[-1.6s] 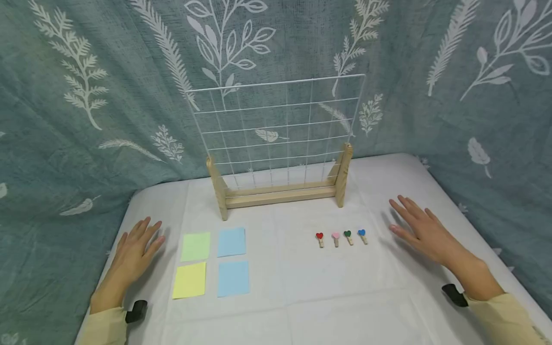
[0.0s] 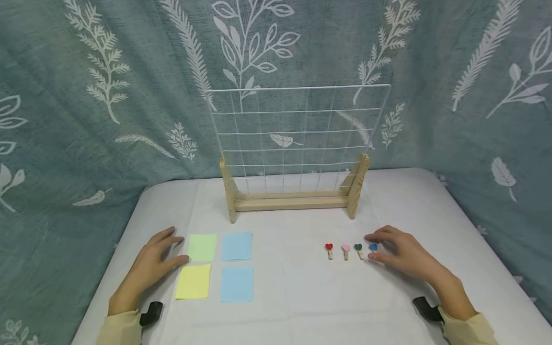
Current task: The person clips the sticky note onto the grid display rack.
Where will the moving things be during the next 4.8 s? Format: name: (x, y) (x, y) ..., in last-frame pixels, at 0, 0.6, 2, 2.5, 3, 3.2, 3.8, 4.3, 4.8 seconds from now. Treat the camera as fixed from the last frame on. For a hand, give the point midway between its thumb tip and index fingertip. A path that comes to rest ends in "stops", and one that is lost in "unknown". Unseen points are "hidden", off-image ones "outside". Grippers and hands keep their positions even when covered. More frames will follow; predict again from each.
green sticky note: (202, 247) (202, 247) (203, 248) (209, 241) (213, 229) (215, 228) (227, 218) (236, 210) (243, 203)
blue heart clothespin: (373, 249) (373, 249) (378, 245) (378, 242) (370, 235) (366, 234) (348, 230) (330, 224) (313, 217)
left hand: (195, 245) (197, 245) (201, 235) (204, 230) (206, 223) (209, 221) (221, 211) (230, 202) (236, 196)
right hand: (369, 244) (369, 249) (376, 245) (377, 240) (370, 235) (366, 234) (350, 229) (331, 226) (318, 218)

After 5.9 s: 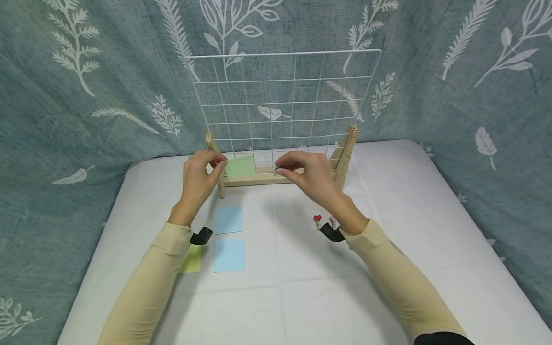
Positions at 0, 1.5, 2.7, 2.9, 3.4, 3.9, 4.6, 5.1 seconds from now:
blue heart clothespin: (277, 169) (259, 152) (249, 150) stops
right hand: (283, 169) (265, 150) (257, 150) (256, 150) (254, 151) stops

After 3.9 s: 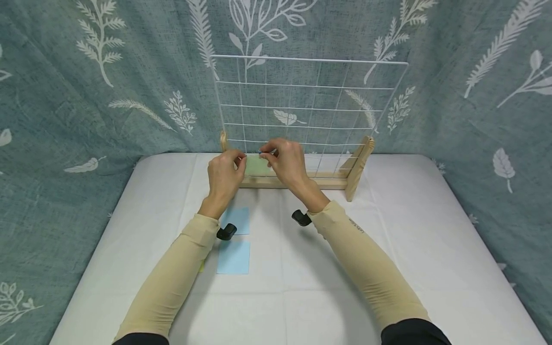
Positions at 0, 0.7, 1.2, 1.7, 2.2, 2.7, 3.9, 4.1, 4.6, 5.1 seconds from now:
left hand: (253, 158) (252, 158) (249, 159) (249, 160) (251, 163) (249, 167) (244, 178) (242, 182) (238, 191) (236, 201)
right hand: (268, 153) (265, 154) (266, 155) (268, 154) (278, 157) (290, 163) (333, 190) (344, 198) (354, 215) (355, 222)

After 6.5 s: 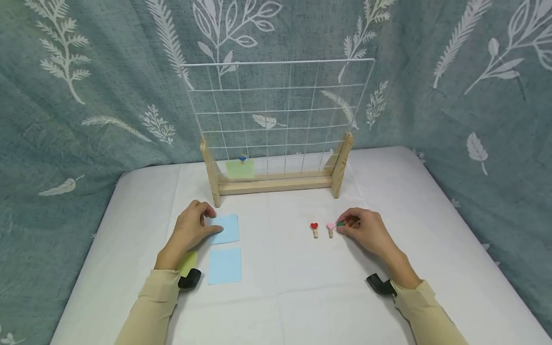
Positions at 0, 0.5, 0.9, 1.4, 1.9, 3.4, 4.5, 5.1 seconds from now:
blue sticky note: (225, 229) (225, 229) (225, 230) (224, 229) (225, 229) (257, 207) (273, 192) (275, 183)
green heart clothespin: (342, 224) (342, 225) (342, 223) (339, 219) (336, 215) (301, 191) (289, 178) (282, 167)
left hand: (226, 221) (226, 223) (224, 221) (222, 219) (223, 215) (255, 194) (270, 181) (273, 173)
right hand: (343, 224) (344, 223) (343, 221) (340, 216) (339, 212) (307, 189) (296, 175) (288, 165)

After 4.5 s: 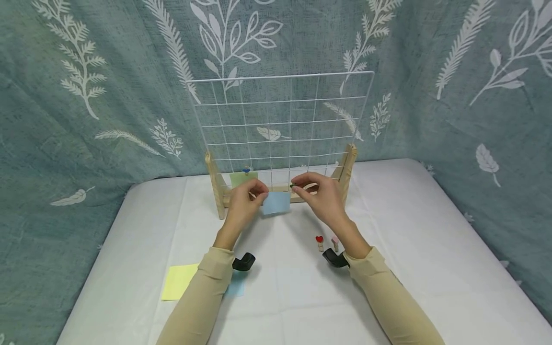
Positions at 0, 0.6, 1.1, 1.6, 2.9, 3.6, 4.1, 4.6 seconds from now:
blue sticky note: (276, 202) (279, 193) (280, 188) (281, 184) (279, 181) stops
green heart clothespin: (292, 187) (285, 177) (283, 170) stops
left hand: (274, 191) (277, 183) (278, 178) (278, 177) (277, 174) (275, 173) stops
right hand: (299, 184) (291, 175) (289, 167) (288, 166) (288, 164) (285, 166) (288, 166) (304, 173)

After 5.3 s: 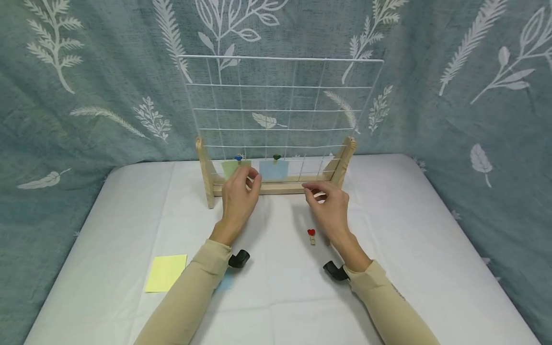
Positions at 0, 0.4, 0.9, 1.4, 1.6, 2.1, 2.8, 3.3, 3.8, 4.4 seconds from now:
blue sticky note: (224, 282) (224, 282) (224, 282) (224, 282) (224, 282) (224, 282) (224, 282) (224, 282) (231, 265) (232, 256)
left hand: (266, 176) (257, 188) (242, 207) (226, 224) (222, 232) (221, 241) (221, 255) (219, 260) (219, 256) (218, 249)
right hand: (311, 187) (318, 204) (331, 221) (336, 231) (336, 233) (335, 235) (333, 240) stops

